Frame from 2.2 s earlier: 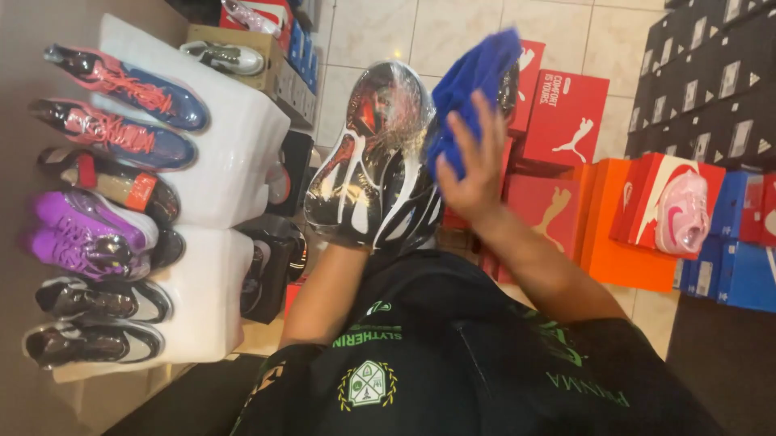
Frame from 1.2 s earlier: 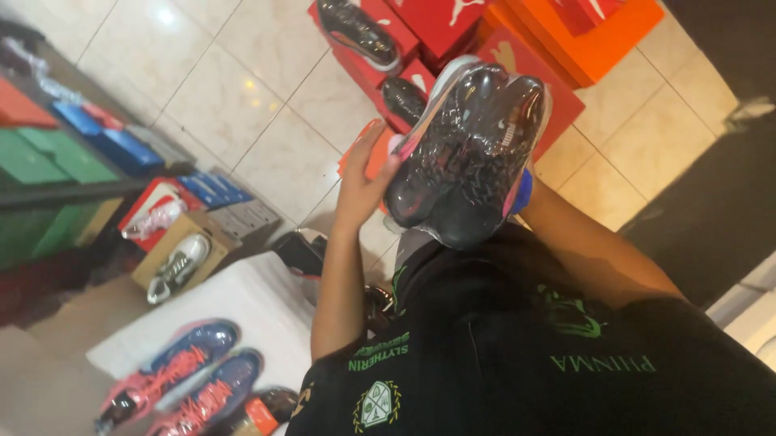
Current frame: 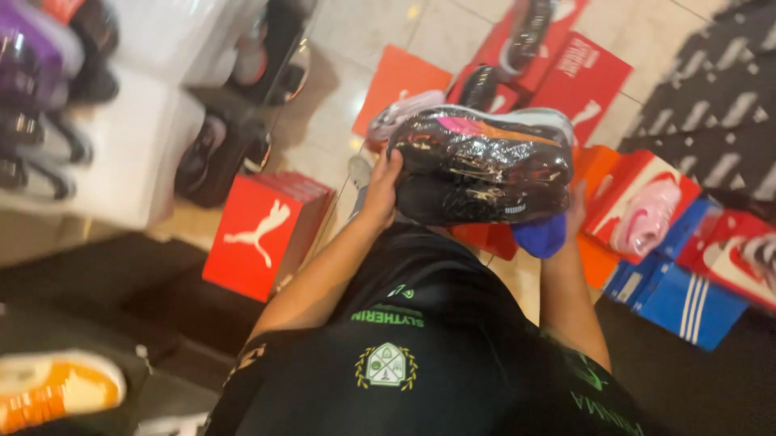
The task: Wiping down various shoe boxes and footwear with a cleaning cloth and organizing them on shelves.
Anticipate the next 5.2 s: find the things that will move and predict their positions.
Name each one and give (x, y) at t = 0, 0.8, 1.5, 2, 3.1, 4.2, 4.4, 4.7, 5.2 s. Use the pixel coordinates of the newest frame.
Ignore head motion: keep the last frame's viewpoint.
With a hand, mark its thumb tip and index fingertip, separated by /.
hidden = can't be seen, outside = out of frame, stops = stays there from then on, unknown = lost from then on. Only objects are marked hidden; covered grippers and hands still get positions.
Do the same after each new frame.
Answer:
blue cleaning cloth: (541, 235) (287, 199) (197, 241) (222, 253) (395, 203) (484, 186) (457, 147) (365, 145) (346, 155)
plastic-wrapped pair of black sneakers: (481, 166) (171, 205) (144, 207) (176, 217) (211, 194) stops
pale pink wrapped sneaker: (403, 113) (403, 113) (403, 113) (403, 113) (377, 102) (495, 157) stops
orange Nike shoe box: (400, 91) (400, 91) (400, 91) (400, 91) (400, 91) (400, 91) (400, 91) (376, 92) (376, 104)
left hand: (393, 147)/(395, 131) (171, 187)/(178, 171) (187, 198)/(192, 178) (149, 208)/(146, 202) (367, 120)/(351, 95) (446, 174)/(449, 165) (390, 130)/(393, 129) (347, 93)/(332, 73) (353, 80)/(354, 76)
right hand: (536, 168)/(516, 168) (274, 192)/(270, 173) (187, 218)/(196, 226) (204, 231)/(220, 242) (398, 196)/(403, 187) (477, 195)/(501, 194) (444, 164)/(470, 157) (367, 135)/(376, 133) (353, 137)/(358, 142)

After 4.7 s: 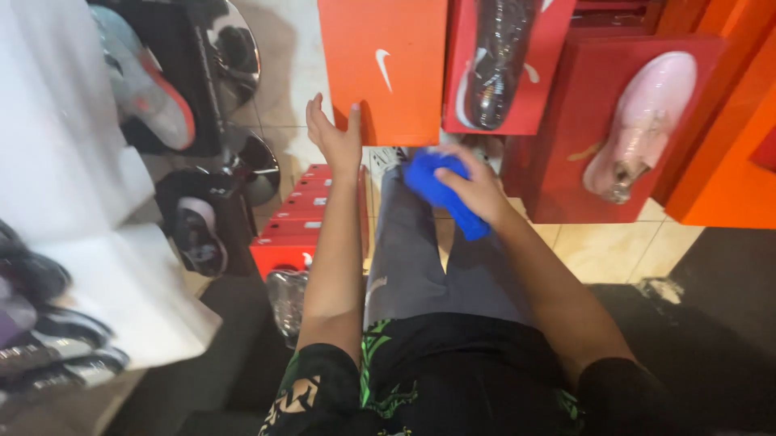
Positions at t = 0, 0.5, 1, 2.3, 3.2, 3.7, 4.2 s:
blue cleaning cloth: (441, 189) (408, 189) (432, 217) (564, 291) (653, 73) (691, 7) (438, 178)
orange Nike shoe box: (383, 68) (391, 82) (363, 90) (581, 144) (582, 147) (574, 158) (525, 150)
left hand: (358, 109)/(321, 96) (357, 90)/(348, 74) (333, 121)/(313, 96) (470, 354)/(379, 115) (494, 292)/(454, 116) (477, 321)/(403, 126) (428, 242)/(384, 118)
right hand: (437, 178)/(441, 159) (403, 163)/(405, 155) (416, 188)/(426, 167) (494, 317)/(525, 260) unknown

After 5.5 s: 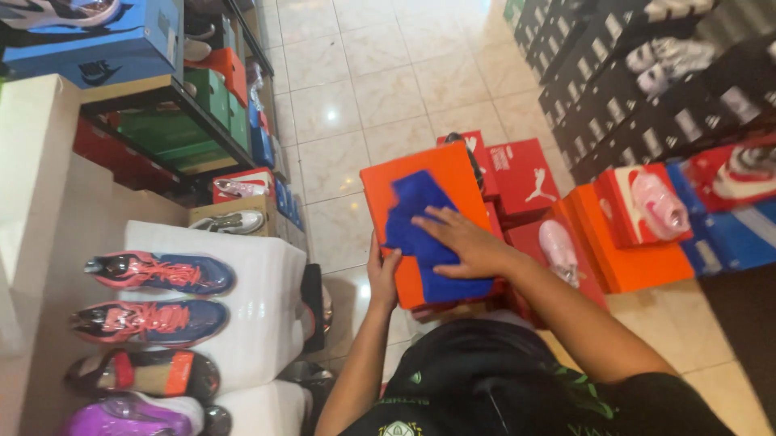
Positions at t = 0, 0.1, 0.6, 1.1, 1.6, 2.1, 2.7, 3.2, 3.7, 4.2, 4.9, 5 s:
blue cleaning cloth: (427, 233) (432, 213) (422, 218) (400, 225) (422, 225) (424, 239) (472, 233) (471, 245) (497, 226) (518, 212) (483, 222) (447, 234)
orange Nike shoe box: (430, 224) (438, 227) (436, 243) (449, 237) (443, 222) (456, 229) (402, 221) (386, 215) (420, 191) (414, 191) (438, 254) (429, 263)
left hand: (404, 244)/(381, 221) (409, 246)/(386, 223) (410, 261)/(387, 233) (414, 258)/(397, 235) (405, 249)/(377, 229) (413, 258)/(402, 237) (366, 254)/(382, 247) (357, 248)/(367, 236) (403, 232)/(404, 223) (392, 236)/(389, 224) (432, 313)/(405, 274) (431, 314)/(407, 273)
right hand: (433, 269)/(416, 219) (430, 251)/(418, 199) (418, 251)/(412, 210) (410, 256)/(394, 224) (429, 266)/(414, 225) (436, 280)/(415, 246) (476, 236)/(465, 194) (478, 247)/(471, 207) (492, 245)/(502, 216) (504, 226)/(482, 217) (492, 215)/(473, 189) (458, 238)/(431, 211)

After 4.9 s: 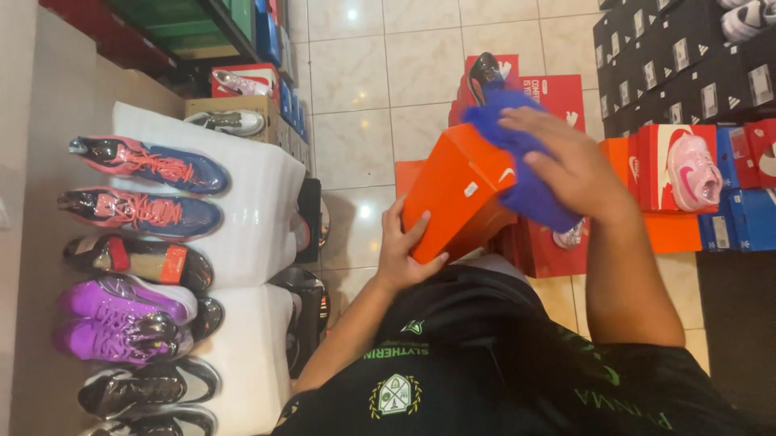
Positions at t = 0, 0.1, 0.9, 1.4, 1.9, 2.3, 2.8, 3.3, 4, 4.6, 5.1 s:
blue cleaning cloth: (524, 163) (484, 173) (526, 162) (565, 194) (549, 210) (495, 252) (440, 233) (389, 238) (399, 237) (400, 231) (391, 248)
orange Nike shoe box: (461, 194) (450, 202) (458, 195) (478, 216) (442, 223) (434, 227) (430, 217) (433, 212) (433, 212) (433, 212) (422, 203)
left hand: (446, 255)/(424, 211) (445, 256)/(427, 212) (435, 248)/(420, 206) (444, 261)/(437, 214) (426, 245)/(400, 230) (417, 243)/(397, 233) (409, 234)/(396, 227) (394, 232)/(385, 243) (394, 221)/(397, 227) (389, 218)/(397, 226) (380, 239)/(394, 245)
right hand: (537, 156)/(518, 123) (496, 178)/(468, 144) (510, 139)/(495, 113) (552, 168)/(543, 157) (562, 199)/(561, 193) (499, 238)/(494, 227) (442, 222)/(441, 215) (402, 213)/(397, 201) (417, 234)/(427, 203) (419, 233)/(426, 200) (417, 208)/(433, 183)

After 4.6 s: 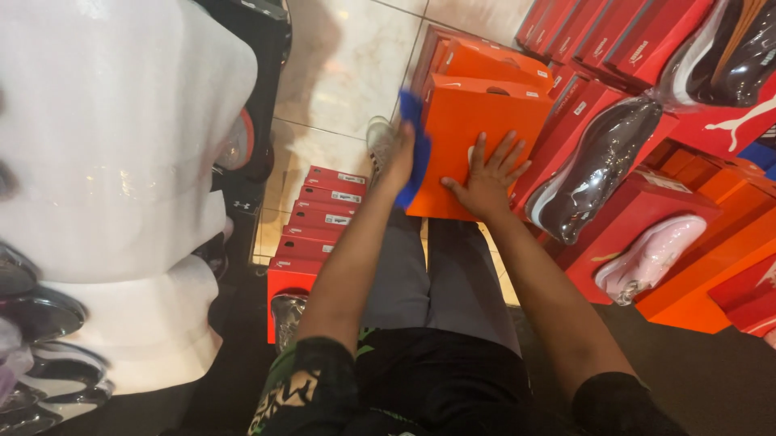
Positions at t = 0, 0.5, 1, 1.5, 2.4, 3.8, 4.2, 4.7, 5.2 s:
blue cleaning cloth: (413, 148) (393, 201) (587, 178) (590, 179) (537, 184) (593, 168) (461, 172) (362, 220) (388, 230)
orange Nike shoe box: (479, 148) (477, 149) (514, 158) (515, 166) (502, 166) (485, 149) (489, 141) (521, 161) (488, 133)
left hand: (406, 126)/(410, 123) (382, 184)/(398, 189) (581, 216)/(596, 180) (581, 206)/(605, 177) (542, 228)/(557, 195) (577, 212)/(597, 180) (462, 174)/(471, 150) (374, 185)/(376, 174) (393, 208)/(401, 206)
right hand: (441, 181)/(483, 131) (470, 184)/(520, 139) (568, 258)/(617, 210) (573, 259)/(613, 204) (568, 262)/(609, 206) (563, 245)/(599, 183) (543, 235)/(604, 178) (588, 259)/(653, 209) (458, 175)/(477, 133)

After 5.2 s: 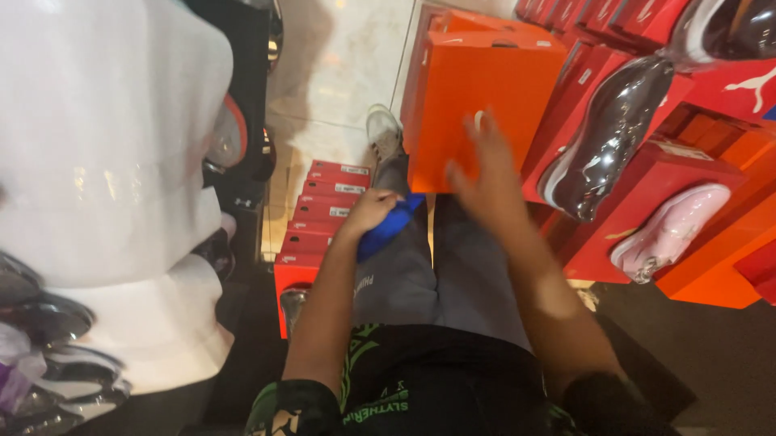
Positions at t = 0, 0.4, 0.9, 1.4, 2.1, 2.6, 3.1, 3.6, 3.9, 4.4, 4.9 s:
blue cleaning cloth: (390, 224) (429, 235) (415, 245) (423, 295) (721, 211) (729, 133) (756, 169) (536, 169) (472, 157) (504, 129) (608, 220)
orange Nike shoe box: (483, 115) (461, 120) (434, 142) (516, 210) outside outside stops
orange Nike shoe box: (491, 24) (491, 24) (491, 24) (491, 24) (491, 24) (491, 24) (491, 24) (491, 24) (451, 84) (443, 122) (490, 238)
left hand: (393, 201)/(401, 198) (434, 200)/(419, 202) (403, 207)/(420, 206) (420, 270)/(393, 229) outside/(722, 149) outside/(747, 94) (743, 143)/(726, 105) (456, 112)/(428, 85) (450, 103)/(413, 66) (437, 146)/(409, 94) (468, 321)/(441, 254)
right hand: (454, 162)/(470, 118) (472, 99)/(487, 50) (459, 115)/(501, 83) (671, 245)/(702, 211) outside outside outside (533, 195)/(555, 164) (474, 181)/(487, 153) (475, 178)/(496, 144) (531, 276)/(555, 255)

